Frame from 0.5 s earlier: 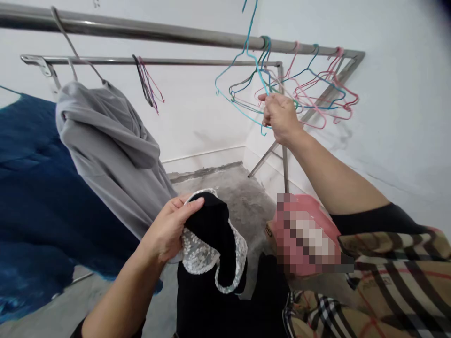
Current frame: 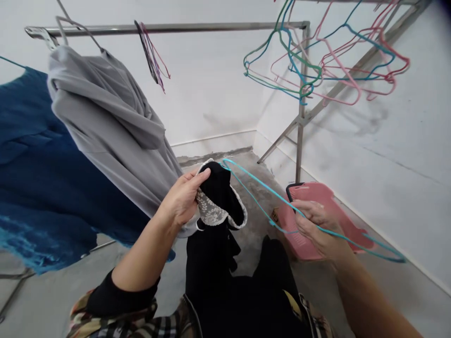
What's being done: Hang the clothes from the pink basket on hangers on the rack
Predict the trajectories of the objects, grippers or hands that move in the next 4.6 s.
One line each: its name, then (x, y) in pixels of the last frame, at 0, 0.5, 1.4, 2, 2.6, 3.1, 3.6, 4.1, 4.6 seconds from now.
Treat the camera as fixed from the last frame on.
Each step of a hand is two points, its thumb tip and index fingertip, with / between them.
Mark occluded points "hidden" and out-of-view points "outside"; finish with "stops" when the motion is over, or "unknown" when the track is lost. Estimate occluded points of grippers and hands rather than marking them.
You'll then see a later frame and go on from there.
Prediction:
light blue clothes hanger: (296, 214) (284, 233) (296, 206) (290, 194) (256, 197) (258, 199) (260, 201) (275, 197) (268, 200)
black top with white lace collar: (215, 221) (232, 217) (267, 233) (258, 234) (260, 235) (268, 240) (264, 247) (274, 248) (273, 252)
left hand: (216, 171)/(218, 173) (241, 178)/(238, 183) (249, 191)/(262, 186) (235, 183)/(245, 170) (210, 192)/(217, 184) (220, 197)/(223, 191) (227, 199)/(227, 193) (220, 191)/(218, 189) (233, 194)/(236, 187)
right hand: (295, 216)/(289, 206) (291, 231)/(285, 239) (319, 208)/(321, 205) (285, 214)/(281, 216) (315, 206)/(313, 201) (315, 215)/(312, 198) (320, 210)/(312, 211) (343, 213)/(332, 210) (337, 217)/(326, 211)

